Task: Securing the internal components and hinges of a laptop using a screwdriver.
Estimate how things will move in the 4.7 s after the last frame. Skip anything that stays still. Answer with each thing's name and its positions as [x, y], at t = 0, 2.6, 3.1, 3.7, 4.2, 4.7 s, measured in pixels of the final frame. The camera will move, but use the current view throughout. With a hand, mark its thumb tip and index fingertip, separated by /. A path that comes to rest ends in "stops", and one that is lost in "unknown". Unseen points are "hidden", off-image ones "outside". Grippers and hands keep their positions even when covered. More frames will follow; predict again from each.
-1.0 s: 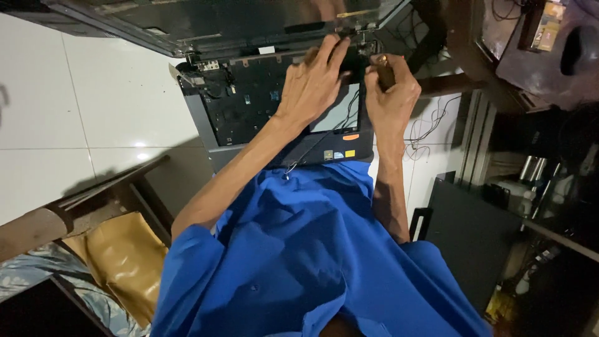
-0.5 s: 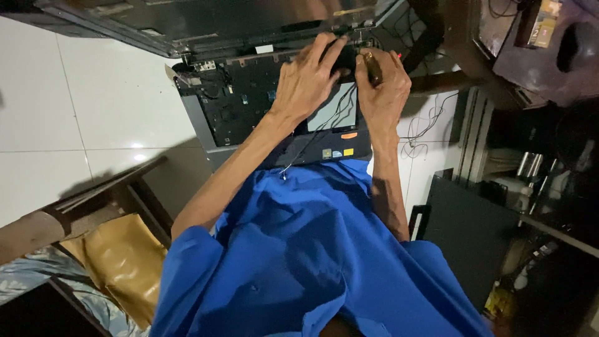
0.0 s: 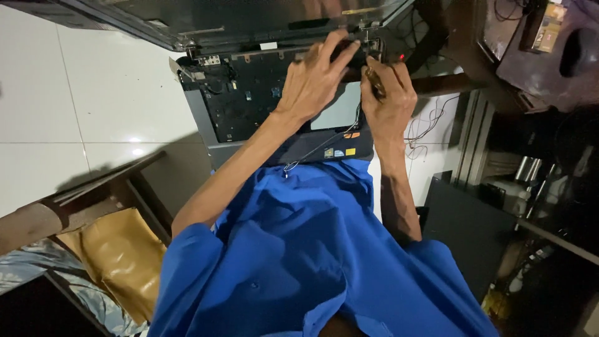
brown-handled screwdriver: [374, 80] [399, 39] [403, 43] [406, 45] [414, 42] [452, 35]
partly disassembled black laptop: [276, 77] [290, 88] [292, 89] [311, 85] [311, 87] [306, 63]
thin black antenna wires: [332, 136] [349, 124] stops
right hand: [367, 70]/[369, 61] [377, 37]/[392, 50] [382, 38]/[388, 50] [386, 37]/[391, 48] [396, 34]/[397, 43] [478, 23]/[449, 31]

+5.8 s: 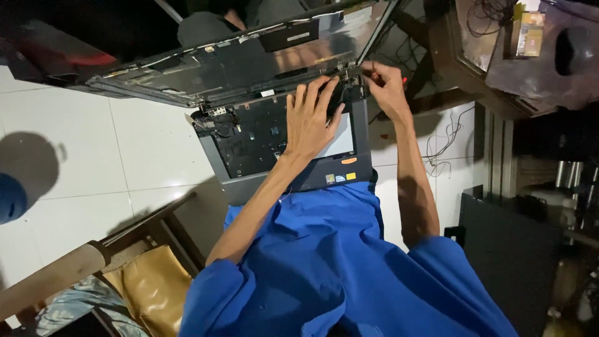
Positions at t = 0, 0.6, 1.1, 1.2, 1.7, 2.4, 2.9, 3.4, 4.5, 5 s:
brown-handled screwdriver: [373, 77] [375, 63] [375, 64] [375, 63] [394, 77] [368, 82] [361, 90] hidden [354, 111] [362, 105]
left hand: [341, 103]/[338, 81] [343, 99]/[339, 95] [341, 98]/[339, 93] [341, 98]/[337, 94] [342, 102]/[343, 96] [339, 124]/[349, 105] [342, 126]/[347, 115] [329, 97]/[332, 90] [330, 88]/[343, 81] [335, 91]/[345, 81]
right hand: [361, 78]/[360, 73] [350, 69]/[385, 65] [351, 69]/[384, 66] [351, 69]/[384, 65] [367, 73]/[368, 76] [351, 86]/[355, 87] [345, 90]/[347, 85] [348, 100]/[346, 90] [342, 104]/[351, 97] [353, 102]/[356, 101]

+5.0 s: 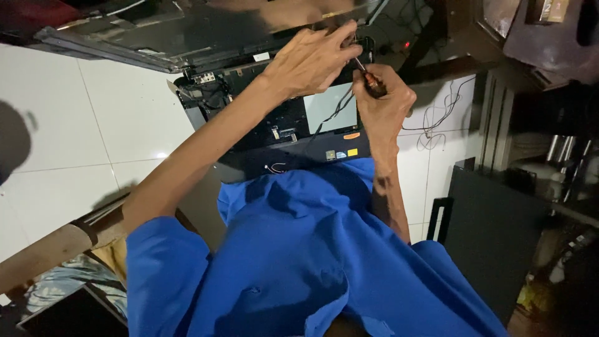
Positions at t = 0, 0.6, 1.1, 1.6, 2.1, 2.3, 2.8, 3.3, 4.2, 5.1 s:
brown-handled screwdriver: [370, 79] [368, 76] [374, 82] [365, 90] [367, 87] [369, 84] [375, 79] [387, 69] [378, 68] [377, 68]
thin black antenna wires: [324, 122] [326, 123] [328, 121] [311, 115] [316, 122] [320, 122] [299, 131] stops
left hand: [338, 60]/[351, 49] [336, 57]/[350, 49] [341, 55]/[353, 46] [351, 74]/[356, 46] [348, 68]/[355, 48] [355, 69]/[353, 51] [353, 72]/[355, 49] [351, 71]/[355, 47] [338, 76]/[354, 47] [326, 91]/[336, 77]
right hand: [360, 74]/[363, 73] [359, 75]/[364, 75] [364, 85]/[360, 73] [346, 89]/[359, 77] [354, 86]/[360, 96] [358, 87]/[367, 92] [367, 88]/[367, 90] [371, 74]/[375, 74] [360, 71]/[367, 70] [357, 68]/[361, 63]

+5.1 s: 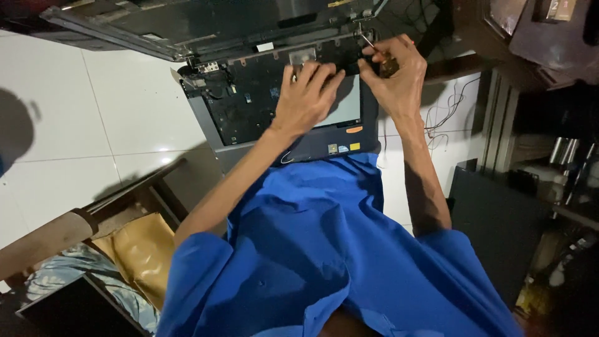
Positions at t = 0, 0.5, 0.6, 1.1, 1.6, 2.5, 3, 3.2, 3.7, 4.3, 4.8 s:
brown-handled screwdriver: [384, 59] [382, 56] [382, 57] [383, 61] [400, 60] [399, 96] [408, 102] [408, 102] [405, 101] stops
partly disassembled black laptop: [273, 75] [272, 75] [273, 76] [274, 75] [273, 67] [273, 82] [274, 82] [274, 84] [271, 83] stops
thin black antenna wires: [288, 154] hidden hidden hidden hidden hidden hidden hidden hidden [294, 168] [298, 166]
left hand: [331, 82]/[341, 68] [336, 93]/[350, 68] [340, 97]/[350, 67] [341, 106]/[352, 69] [341, 119]/[349, 88] [347, 109]/[355, 77] [345, 108]/[355, 77] [345, 112]/[354, 82] [341, 105]/[355, 75] [335, 81]/[331, 73] [338, 75]/[332, 76]
right hand: [363, 59]/[367, 53] [362, 62]/[368, 53] [364, 62]/[368, 53] [366, 66]/[371, 56] [401, 63]/[393, 49] [387, 86]/[394, 67] [386, 82]/[383, 76] [394, 84]/[384, 83] [390, 84]/[383, 85] [386, 83]/[379, 89] [381, 88]/[381, 88]

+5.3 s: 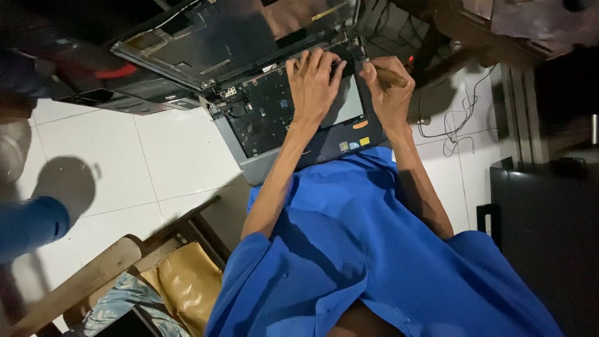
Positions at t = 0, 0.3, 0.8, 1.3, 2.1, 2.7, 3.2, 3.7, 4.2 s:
brown-handled screwdriver: [387, 75] [387, 76] [389, 76] [384, 78] [333, 92] [341, 86] [353, 76] [353, 81] [344, 83]
left hand: [344, 61]/[335, 64] [343, 60]/[334, 62] [343, 63]/[335, 65] [344, 66]/[331, 74] [345, 95]/[345, 86] [324, 94]/[332, 83] [340, 88]/[340, 83] stops
right hand: [368, 66]/[368, 70] [369, 67]/[367, 69] [371, 67]/[368, 70] [365, 69]/[364, 69] [342, 102]/[340, 103] [355, 88]/[361, 83] [358, 74]/[361, 71] [347, 80]/[346, 80] [350, 79]/[347, 78]

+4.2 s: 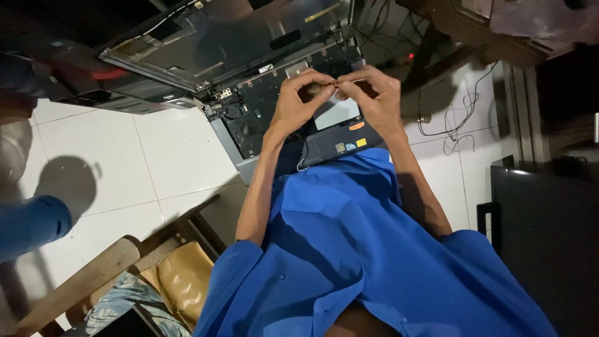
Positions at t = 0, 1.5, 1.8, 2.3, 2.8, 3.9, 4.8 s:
brown-handled screwdriver: [339, 84] [391, 58] [389, 60] [387, 65] [385, 70] [381, 55] [369, 55]
thin black antenna wires: [305, 140] [305, 150] [306, 151] [301, 150] [299, 150] [298, 157] [299, 158]
left hand: [332, 88]/[336, 83] [333, 74]/[330, 70] [328, 75]/[327, 71] [329, 69]/[328, 67] [337, 62]/[330, 64] [334, 66]/[327, 69] [323, 76]/[329, 68]
right hand: [344, 81]/[342, 79] [371, 61]/[377, 55] [367, 63]/[373, 55] [365, 64]/[364, 65] [365, 69]/[370, 64] [362, 59]/[358, 55] [355, 60]/[352, 55]

